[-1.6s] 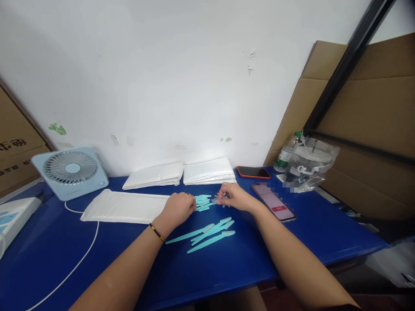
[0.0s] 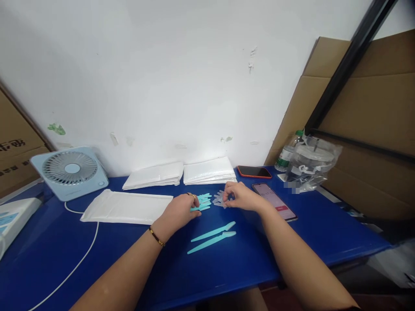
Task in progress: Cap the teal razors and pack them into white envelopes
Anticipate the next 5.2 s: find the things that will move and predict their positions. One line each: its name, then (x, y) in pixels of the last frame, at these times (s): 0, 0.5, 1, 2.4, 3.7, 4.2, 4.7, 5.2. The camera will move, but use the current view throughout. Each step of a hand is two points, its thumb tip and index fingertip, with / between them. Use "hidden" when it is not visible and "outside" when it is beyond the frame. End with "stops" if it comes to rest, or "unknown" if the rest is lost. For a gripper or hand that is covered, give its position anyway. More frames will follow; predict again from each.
teal razor: (214, 232) (200, 211) hidden hidden hidden hidden hidden hidden
teal razor: (211, 242) (211, 242) (209, 212) (198, 191) (198, 196) stops
pile of teal razors: (200, 201) (200, 201) (200, 201) (200, 201) (210, 220) (202, 225) stops
clear razor cap: hidden hidden hidden (220, 183) (213, 196) hidden hidden hidden
clear razor cap: hidden hidden hidden hidden hidden (227, 199) (218, 198) (220, 194)
left hand: (199, 214)/(198, 209) (197, 216)/(195, 214) (205, 216)/(204, 220) (196, 193)/(195, 198) (211, 228)/(216, 213) (198, 208)/(197, 211) (197, 201)/(195, 204) (200, 204)/(197, 201)
right hand: (224, 208)/(226, 204) (226, 210)/(228, 206) (224, 204)/(220, 202) (224, 184)/(222, 182) (214, 194)/(212, 193) (227, 200)/(228, 200) (218, 199)/(217, 199) (221, 195)/(221, 194)

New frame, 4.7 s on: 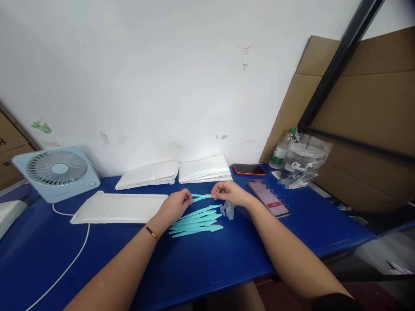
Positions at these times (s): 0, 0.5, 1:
right hand: (213, 197)/(212, 197) (216, 193)/(217, 193) (219, 190)/(216, 190)

